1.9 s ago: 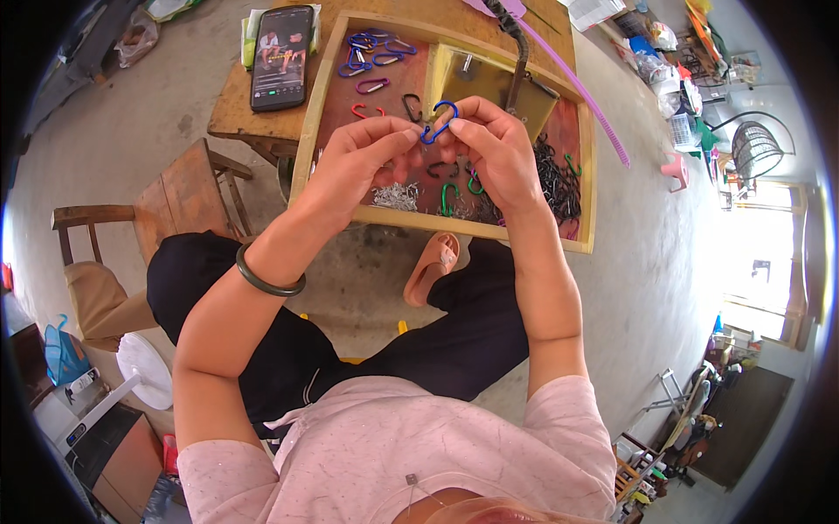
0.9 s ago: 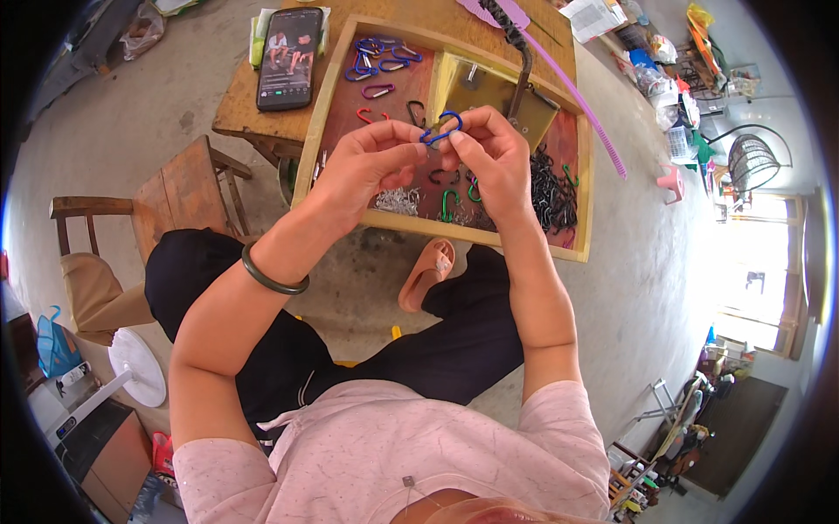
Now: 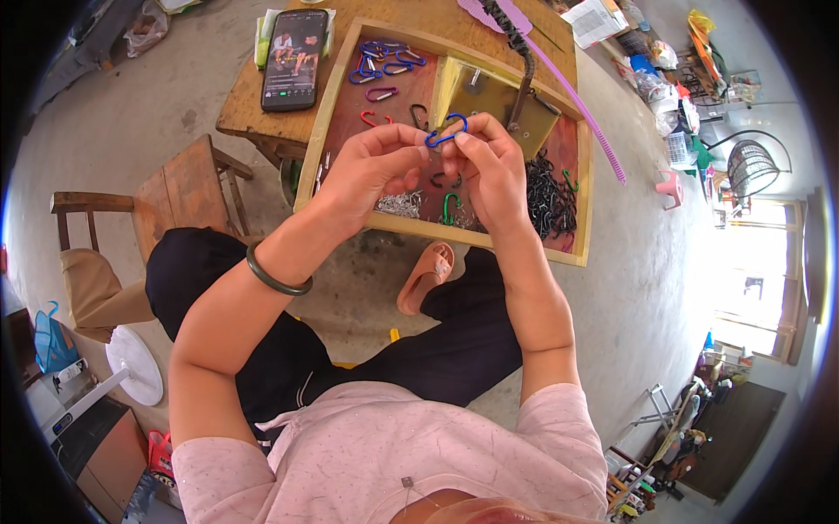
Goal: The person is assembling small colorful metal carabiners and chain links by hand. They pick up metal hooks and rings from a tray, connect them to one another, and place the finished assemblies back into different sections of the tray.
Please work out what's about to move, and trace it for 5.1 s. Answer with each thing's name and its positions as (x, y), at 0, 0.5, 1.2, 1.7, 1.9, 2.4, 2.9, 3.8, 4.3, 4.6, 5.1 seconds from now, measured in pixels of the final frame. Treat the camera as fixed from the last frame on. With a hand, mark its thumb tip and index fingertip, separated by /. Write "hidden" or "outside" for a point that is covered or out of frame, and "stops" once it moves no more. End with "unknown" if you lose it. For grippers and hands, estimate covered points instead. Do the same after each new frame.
blue carabiner: (447, 130) (444, 132) (439, 135) (439, 133) (432, 143) (443, 128) (444, 125) (476, 72) (474, 76) (474, 73) (472, 81)
left hand: (423, 150)/(425, 144) (421, 148)/(423, 144) (408, 138)/(413, 147) (402, 131)/(409, 146) (407, 122)/(416, 142) (425, 137)/(424, 145) (428, 135)/(422, 143) (475, 87)/(447, 80) (474, 84)/(450, 82) (468, 86)/(438, 99) (459, 99)/(422, 108)
right hand: (456, 133)/(454, 132) (457, 132)/(447, 132) (451, 136)/(442, 138) (447, 140)/(449, 139) (438, 160)/(445, 144) (465, 141)/(473, 122) (445, 155)/(454, 94) (478, 94)/(493, 52) (478, 94)/(492, 56) (479, 95)/(494, 54) (489, 80)/(488, 44)

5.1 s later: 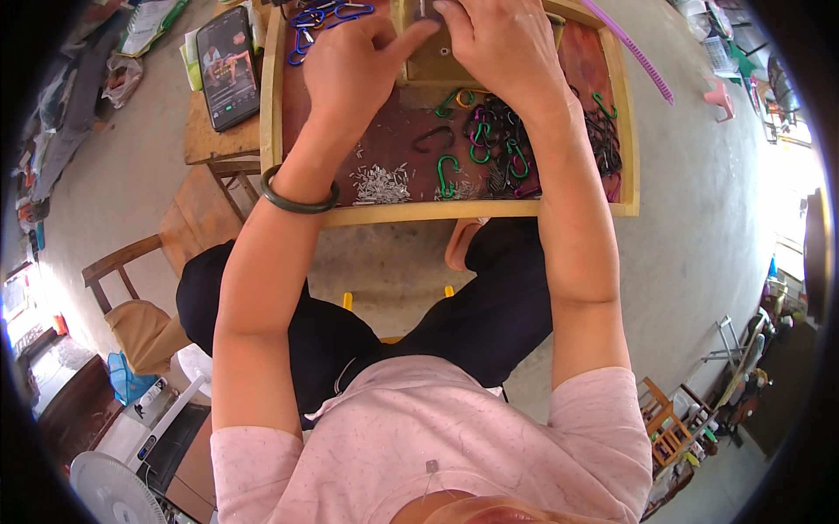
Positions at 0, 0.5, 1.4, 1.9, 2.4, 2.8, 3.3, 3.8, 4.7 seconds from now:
left hand: (427, 36)/(385, 61) (403, 18)/outside (401, 10)/outside (402, 15)/outside (404, 13)/outside (407, 12)/outside (402, 11)/outside (412, 14)/outside (407, 12)/outside
right hand: (448, 3)/outside (444, 4)/outside (441, 2)/outside outside (446, 1)/outside (449, 1)/outside (449, 1)/outside (448, 3)/outside (379, 149)/(373, 142)

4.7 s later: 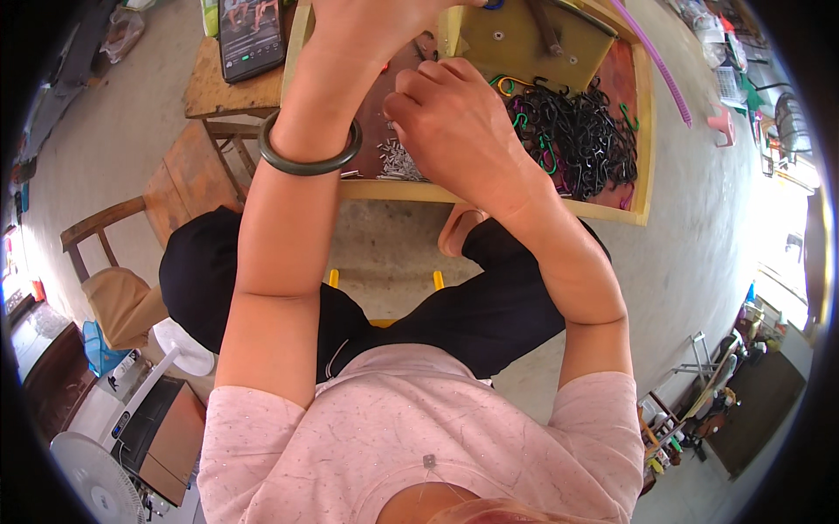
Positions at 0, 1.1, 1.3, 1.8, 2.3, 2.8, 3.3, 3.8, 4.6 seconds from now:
right hand: (407, 124)/(403, 115) (418, 111)/(406, 106) (409, 119)/(395, 114) (390, 116)/(390, 108) (466, 49)/(461, 35) outside outside outside outside

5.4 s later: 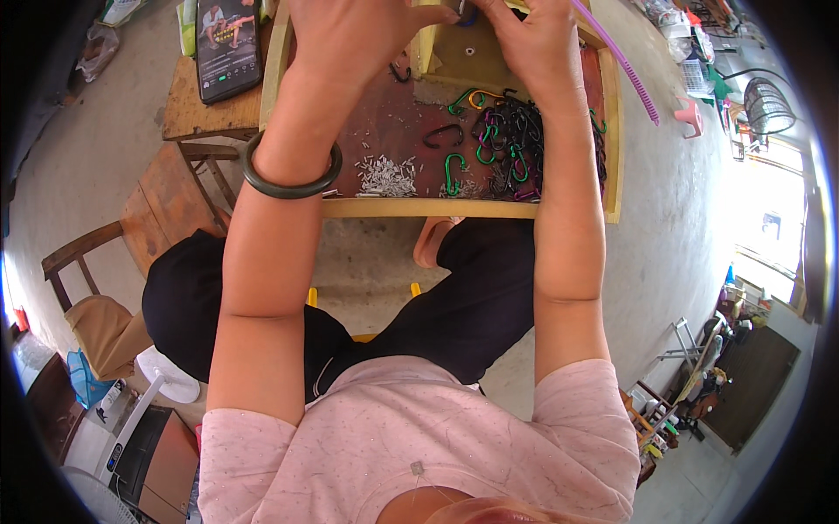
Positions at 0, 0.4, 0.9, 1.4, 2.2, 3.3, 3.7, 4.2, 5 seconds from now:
left hand: (441, 9)/outside (440, 9)/outside (443, 8)/outside (434, 2)/outside (440, 6)/outside (296, 56)/(281, 52) (240, 102)/(240, 104) (268, 129)/(264, 121) (369, 130)/(383, 110)
right hand: outside outside outside outside outside (357, 78)/(358, 70) (311, 142)/(297, 142) (324, 144)/(327, 128) (472, 133)/(475, 124)

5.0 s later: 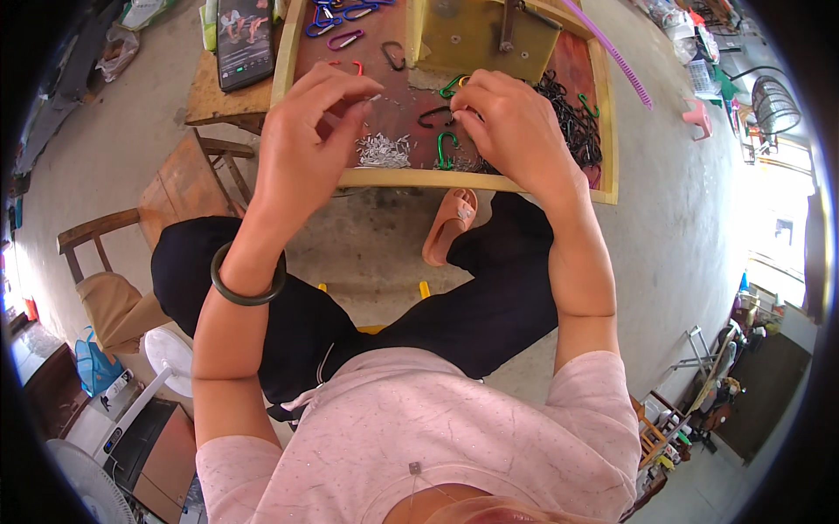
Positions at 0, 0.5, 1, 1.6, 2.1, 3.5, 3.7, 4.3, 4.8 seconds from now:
small silver carabiner gate: (374, 98) (386, 101) (386, 104) (400, 103) (390, 100) (374, 103) (378, 88) stops
tiny metal spring: hidden hidden hidden (405, 96) (394, 97) (384, 99) (385, 85) stops
left hand: (362, 106)/(374, 87) (379, 109)/(380, 98) (380, 115)/(378, 103) (395, 114)/(393, 101) (390, 111)/(389, 104) (368, 100)/(367, 100) (368, 91)/(368, 91) stops
right hand: (461, 112)/(463, 105) (457, 100)/(459, 96) (469, 94)/(471, 87) (419, 93)/(409, 82) (407, 103)/(398, 93) (393, 112)/(394, 104) (396, 77)/(389, 74) (387, 79)/(383, 78) (387, 80)/(383, 78)

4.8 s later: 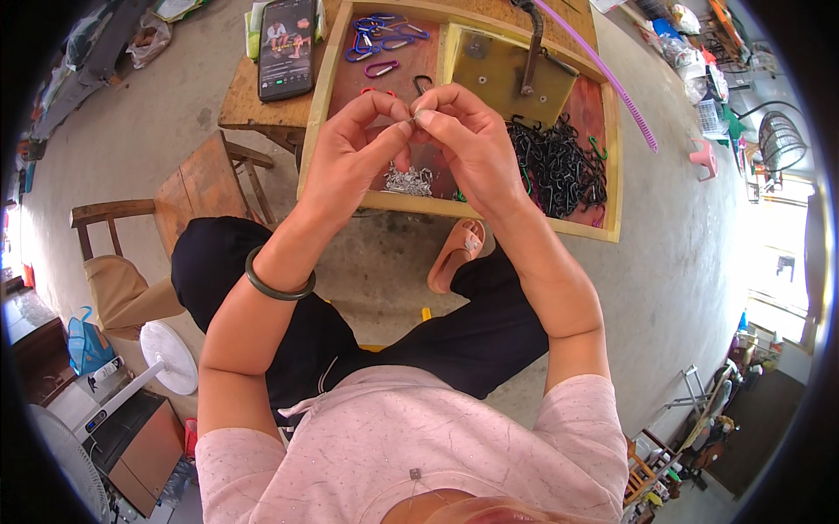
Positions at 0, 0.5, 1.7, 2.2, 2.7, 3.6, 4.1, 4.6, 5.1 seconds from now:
small silver carabiner gate: (413, 119) (414, 120) (423, 136) (422, 132) (417, 138) (422, 133) (497, 29) hidden hidden
left hand: (403, 126)/(403, 121) (406, 124)/(404, 122) (404, 143)/(410, 137) (399, 139)/(401, 128) (398, 147)/(398, 137) (424, 145)/(417, 132) (389, 133)/(386, 126) (356, 138)/(356, 134) (355, 142)/(355, 143)
right hand: (421, 114)/(417, 112) (421, 114)/(419, 111) (430, 140)/(425, 142) (430, 131)/(431, 135) (423, 140)/(420, 141) (434, 129)/(428, 118) (501, 25)/(495, 29) (490, 25)/(481, 34) (476, 24)/(478, 17)

